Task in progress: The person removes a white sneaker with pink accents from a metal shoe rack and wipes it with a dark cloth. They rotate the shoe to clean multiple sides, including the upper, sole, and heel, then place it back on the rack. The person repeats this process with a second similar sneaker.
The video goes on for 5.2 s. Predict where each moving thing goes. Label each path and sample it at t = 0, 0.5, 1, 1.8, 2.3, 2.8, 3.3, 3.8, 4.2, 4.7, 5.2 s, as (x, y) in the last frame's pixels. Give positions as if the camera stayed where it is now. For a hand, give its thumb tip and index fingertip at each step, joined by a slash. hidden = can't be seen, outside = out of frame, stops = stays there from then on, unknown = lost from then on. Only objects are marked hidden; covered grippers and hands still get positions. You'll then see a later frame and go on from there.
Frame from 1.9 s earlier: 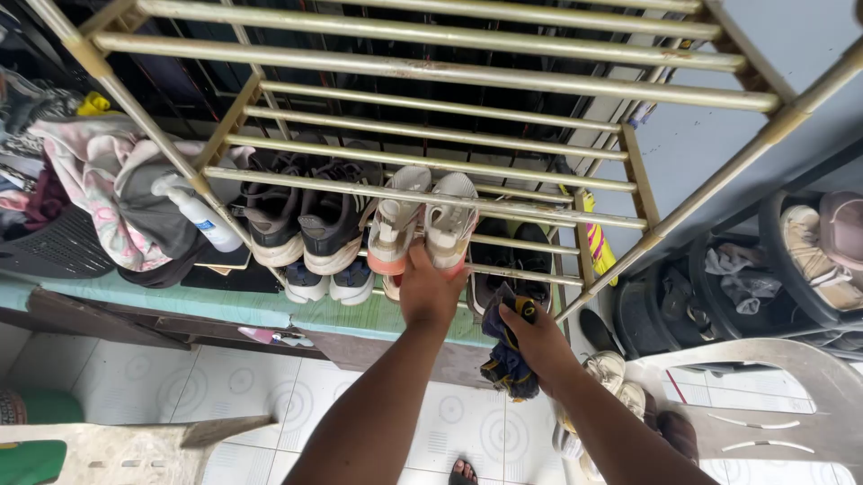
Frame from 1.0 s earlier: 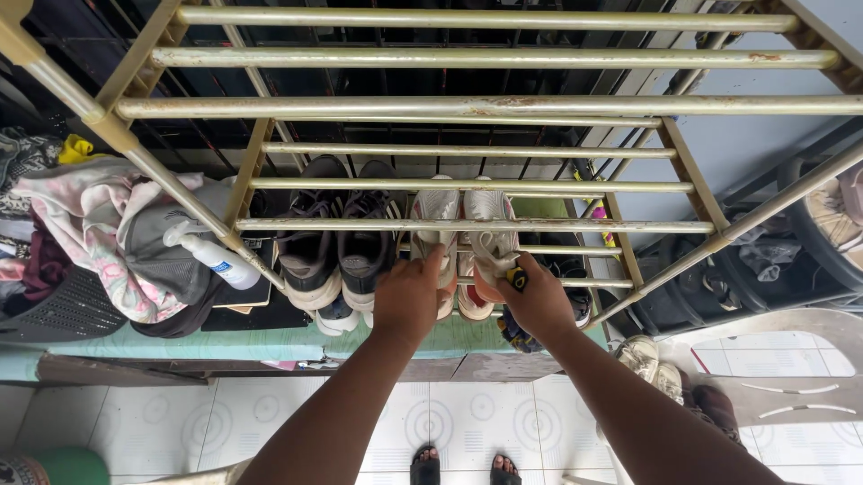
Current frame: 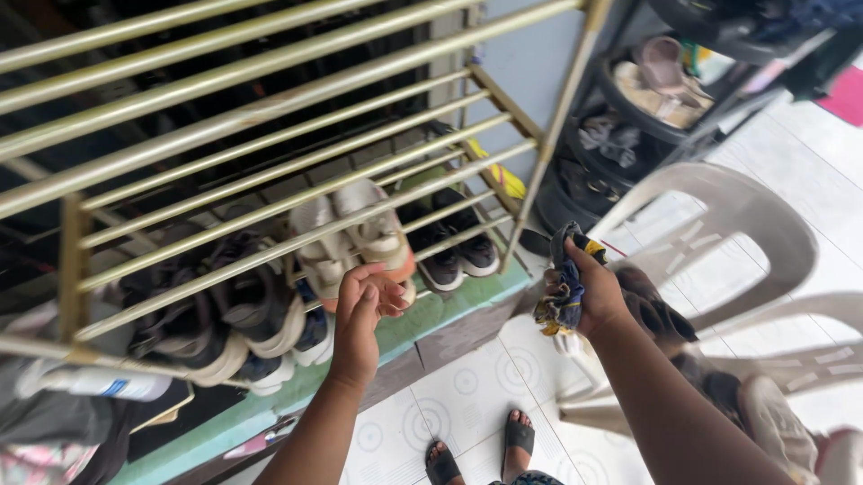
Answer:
white knit sneaker with pink sole: hidden (836, 431) (836, 431) (813, 358) (835, 310) (723, 223) (529, 209) (411, 155) (398, 158) (387, 167) (384, 168)
dark blue and yellow cloth: (565, 283) (767, 361) outside outside outside outside (711, 229) (508, 134) (387, 195) (455, 162) (490, 146)
left hand: (370, 286)/(384, 269) (521, 277)/(554, 268) (737, 294)/(749, 302) (799, 413)/(793, 391) (784, 311)/(747, 287) (618, 216)/(604, 173) (433, 195)/(432, 173) (336, 162)/(332, 149) (336, 171)/(326, 157) (315, 174)/(313, 160) (319, 175)/(317, 160)
right hand: (568, 244)/(557, 256) (808, 355)/(781, 335) outside outside outside outside (757, 203)/(717, 201) (506, 145)/(525, 124) (403, 218)/(397, 186) (488, 178)/(464, 147) (503, 169)/(485, 139)

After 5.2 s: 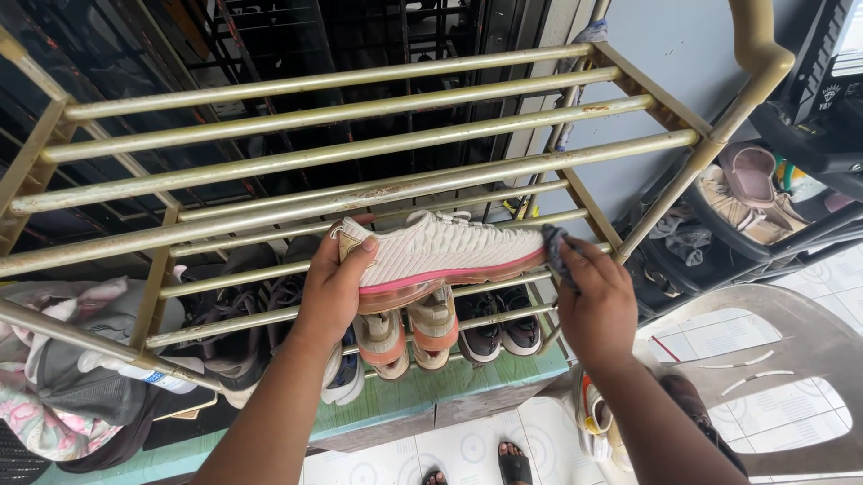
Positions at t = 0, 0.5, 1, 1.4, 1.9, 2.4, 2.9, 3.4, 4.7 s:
dark blue and yellow cloth: (557, 253) (555, 263) (527, 272) (549, 262) (540, 270) (557, 266) (567, 257) (567, 258) (509, 271)
right hand: (565, 280)/(553, 246) (567, 295)/(556, 258) (540, 300)/(532, 271) (557, 290)/(549, 260) (546, 292)/(536, 266) (558, 277)/(554, 251) (571, 264)/(567, 231) (560, 256)/(573, 239) (502, 281)/(507, 257)

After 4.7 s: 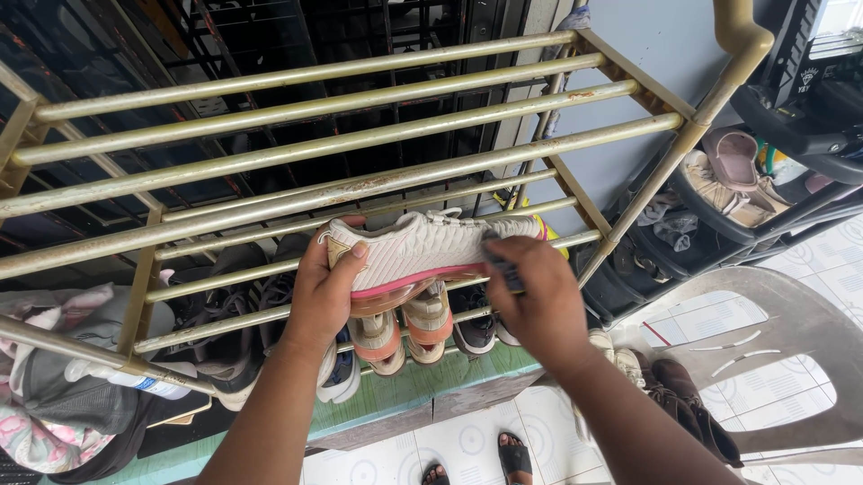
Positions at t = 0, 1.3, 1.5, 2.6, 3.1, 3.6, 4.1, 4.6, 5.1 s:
dark blue and yellow cloth: (499, 260) (552, 231) (469, 258) (453, 264) (506, 246) (464, 268) (408, 272) (442, 240) (511, 230)
right hand: (492, 270)/(497, 246) (546, 232)/(564, 223) (472, 267)/(487, 253) (455, 282)/(456, 260) (501, 249)/(516, 238) (459, 281)/(471, 260) (403, 284)/(414, 266) (438, 249)/(449, 233) (509, 233)/(518, 219)

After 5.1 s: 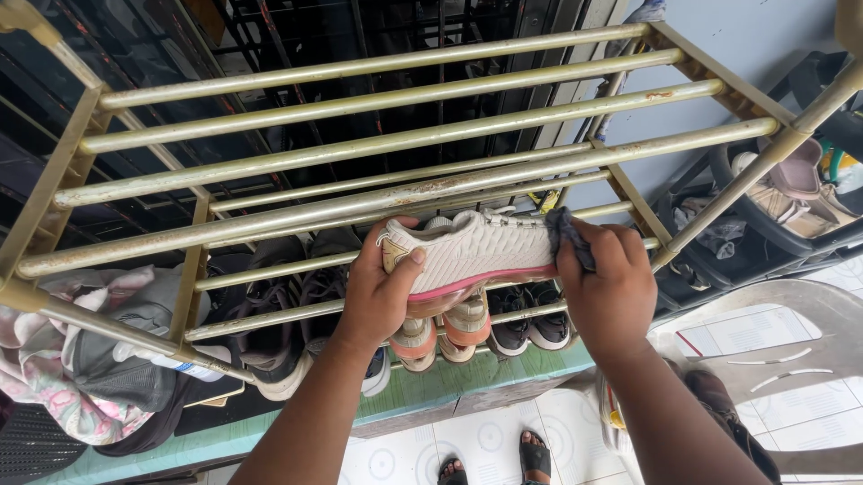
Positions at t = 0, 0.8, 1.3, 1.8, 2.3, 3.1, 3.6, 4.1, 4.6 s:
white knit sneaker with pink sole: (479, 253) (481, 249) (498, 243) (504, 251) (517, 238) (524, 228) stops
dark blue and yellow cloth: (568, 238) (580, 250) (591, 244) (626, 243) (611, 234) (554, 265) (584, 264) (686, 240) (637, 236)
left hand: (421, 254)/(416, 227) (416, 244)/(414, 222) (427, 238)/(428, 221) (438, 246)/(434, 223) (450, 233)/(444, 216) (452, 229)/(452, 224) (458, 233)/(454, 219) (454, 234)/(449, 219) (459, 236)/(457, 221)
right hand: (565, 241)/(577, 227) (572, 262)/(587, 241) (585, 252)/(599, 235) (619, 241)/(641, 234) (604, 238)/(622, 223) (544, 278)/(559, 259) (575, 275)/(594, 261) (683, 233)/(699, 237) (620, 241)/(646, 232)

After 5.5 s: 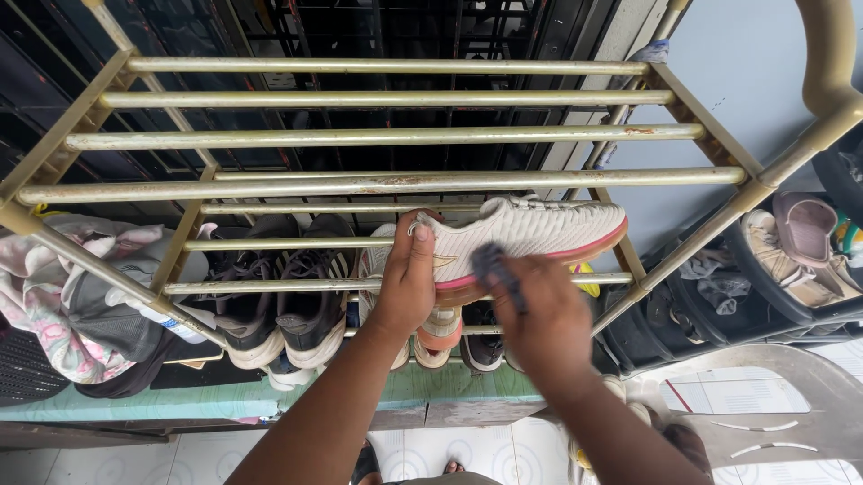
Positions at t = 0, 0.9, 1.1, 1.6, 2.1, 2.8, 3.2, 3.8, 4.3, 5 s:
white knit sneaker with pink sole: (519, 240) (496, 248) (494, 248) (513, 249) (517, 249) (513, 244) (512, 252) (525, 251) (534, 248) (510, 257)
dark blue and yellow cloth: (496, 272) (526, 243) (518, 249) (580, 252) (549, 259) (490, 268) (549, 267) (442, 281) (450, 257) (592, 248)
right hand: (503, 278)/(515, 257) (519, 254)/(526, 239) (511, 256)/(524, 239) (573, 255)/(589, 247) (531, 261)/(551, 253) (513, 291)/(492, 267) (557, 281)/(556, 257) (458, 302)/(449, 276) (460, 278)/(462, 247) (587, 251)/(605, 244)

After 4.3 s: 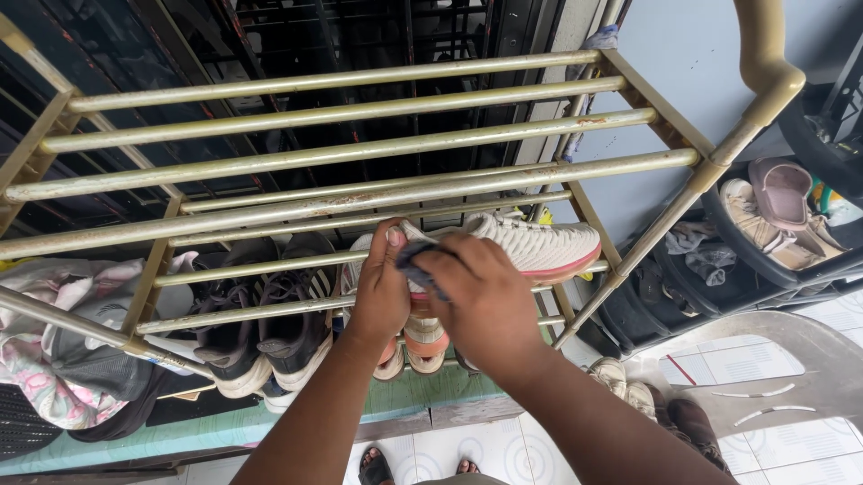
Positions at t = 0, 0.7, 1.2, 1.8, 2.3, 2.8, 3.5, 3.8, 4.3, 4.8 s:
white knit sneaker with pink sole: (506, 247) (483, 257) (484, 257) (485, 255) (477, 237) (475, 244) (481, 238) (481, 238) (471, 225) (473, 226)
dark blue and yellow cloth: (419, 265) (563, 241) (532, 256) (590, 254) (508, 260) (537, 250) (530, 278) (565, 246) (453, 296) (481, 266)
left hand: (393, 233)/(419, 226) (397, 234)/(419, 227) (392, 232)/(413, 229) (390, 229)/(413, 239) (412, 233)/(403, 221) (403, 226)/(408, 224) (399, 221)/(403, 218) (409, 224)/(413, 221) (413, 228)/(407, 224) (406, 232)/(408, 221)
right hand: (432, 285)/(429, 255) (558, 245)/(575, 236) (532, 263)/(542, 244) (588, 257)/(605, 245) (499, 272)/(515, 251) (526, 258)/(551, 254) (513, 292)/(528, 273) (569, 243)/(589, 241) (445, 306)/(464, 289) (470, 269)/(491, 259)

